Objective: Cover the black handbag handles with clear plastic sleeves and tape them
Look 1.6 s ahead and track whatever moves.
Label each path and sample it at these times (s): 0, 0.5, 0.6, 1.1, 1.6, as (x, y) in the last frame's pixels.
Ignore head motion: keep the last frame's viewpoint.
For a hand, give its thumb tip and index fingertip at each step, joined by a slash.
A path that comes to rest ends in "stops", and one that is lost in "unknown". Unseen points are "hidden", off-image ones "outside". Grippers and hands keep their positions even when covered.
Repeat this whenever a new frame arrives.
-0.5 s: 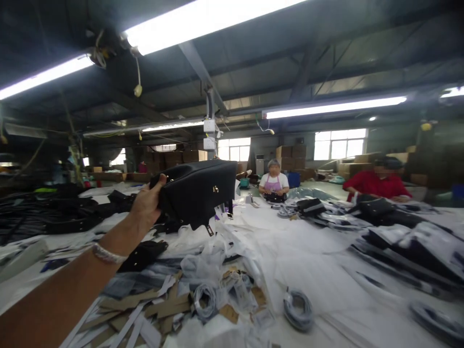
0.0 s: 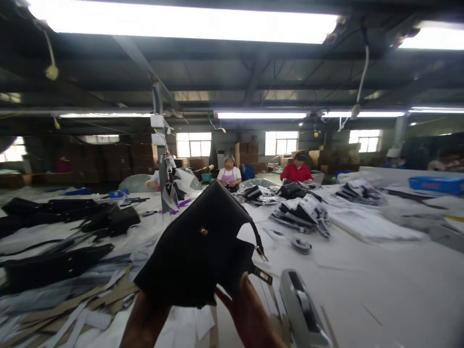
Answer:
black handbag with gold clasp: (199, 246) (232, 283) (232, 281) (233, 312) (229, 285)
left hand: (158, 263)/(163, 248) (209, 328)/(205, 312) (204, 325)/(200, 310) outside/(205, 339) (205, 344)/(205, 328)
right hand: (248, 271)/(231, 257) (266, 258)/(263, 246) (265, 251)/(261, 243) (239, 257)/(228, 255) (241, 259)/(231, 244)

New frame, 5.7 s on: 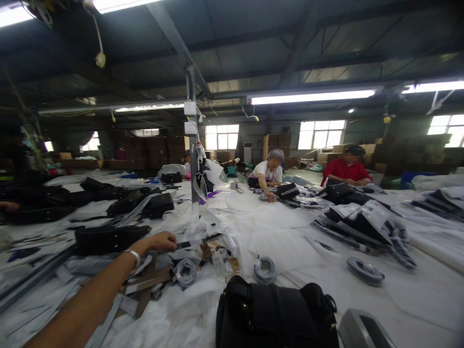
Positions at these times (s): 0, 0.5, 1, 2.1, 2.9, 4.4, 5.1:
black handbag with gold clasp: (276, 317) (276, 317) (276, 317) (276, 317) (276, 317) (263, 342) (262, 344)
black strap in clear plastic sleeve: (138, 261) (135, 235) (151, 247) outside outside (247, 326) outside
left hand: (176, 248)/(175, 245) (175, 216)/(172, 217) (209, 229)/(203, 230) outside outside (312, 316)/(301, 313) (327, 335)/(311, 330)

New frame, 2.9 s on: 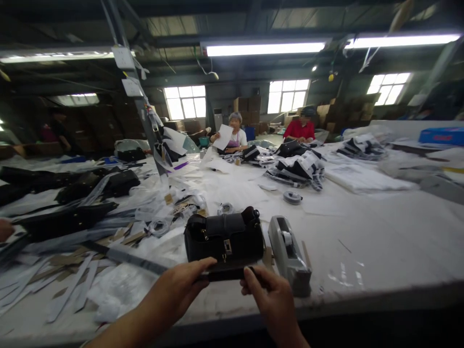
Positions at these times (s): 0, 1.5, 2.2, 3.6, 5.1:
black strap in clear plastic sleeve: (156, 267) (195, 233) (203, 242) (188, 240) (197, 247)
left hand: (203, 278)/(214, 263) (239, 219)/(235, 221) (246, 226)/(240, 227) (239, 239)/(243, 232) (246, 233)/(236, 233)
right hand: (246, 270)/(244, 282) (244, 232)/(243, 224) (246, 237)/(245, 225) (264, 256)/(259, 259) (250, 239)/(250, 238)

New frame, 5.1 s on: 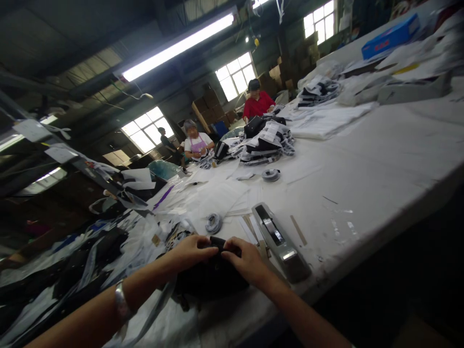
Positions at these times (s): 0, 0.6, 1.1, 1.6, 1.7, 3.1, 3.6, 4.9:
black handbag with gold clasp: (207, 272) (217, 260) (211, 256) (208, 258) (208, 260) outside stops
black strap in clear plastic sleeve: (161, 302) (176, 283) (176, 282) hidden hidden (75, 313) hidden (74, 343)
left hand: (218, 249)/(212, 252) (220, 247)/(215, 251) (221, 244)/(220, 247) (219, 250)/(220, 250) (219, 251)/(222, 249) outside/(22, 308) unknown
right hand: (225, 253)/(225, 252) (227, 246)/(227, 247) (227, 245)/(229, 245) (226, 247)/(229, 246) (225, 249)/(229, 246) (33, 289)/(73, 261) unknown

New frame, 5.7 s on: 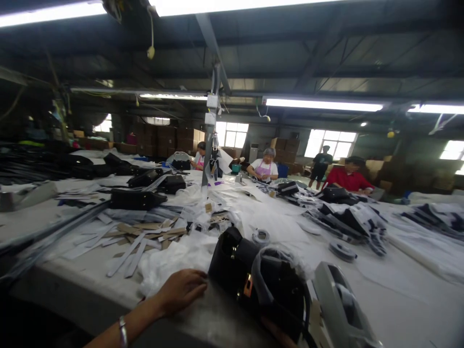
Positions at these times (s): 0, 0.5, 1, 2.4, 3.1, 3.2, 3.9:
black handbag with gold clasp: (257, 285) (269, 286) (270, 282) (288, 329) (297, 344) (297, 344) (295, 332)
black strap in clear plastic sleeve: (265, 271) (288, 262) (325, 248) (370, 296) (378, 301) (379, 299) (378, 292)
left hand: (205, 283)/(206, 286) (229, 262)/(231, 251) (241, 255)/(246, 246) (249, 247)/(262, 224) (257, 244)/(262, 231) (260, 249)/(261, 225) (267, 260)/(267, 241)

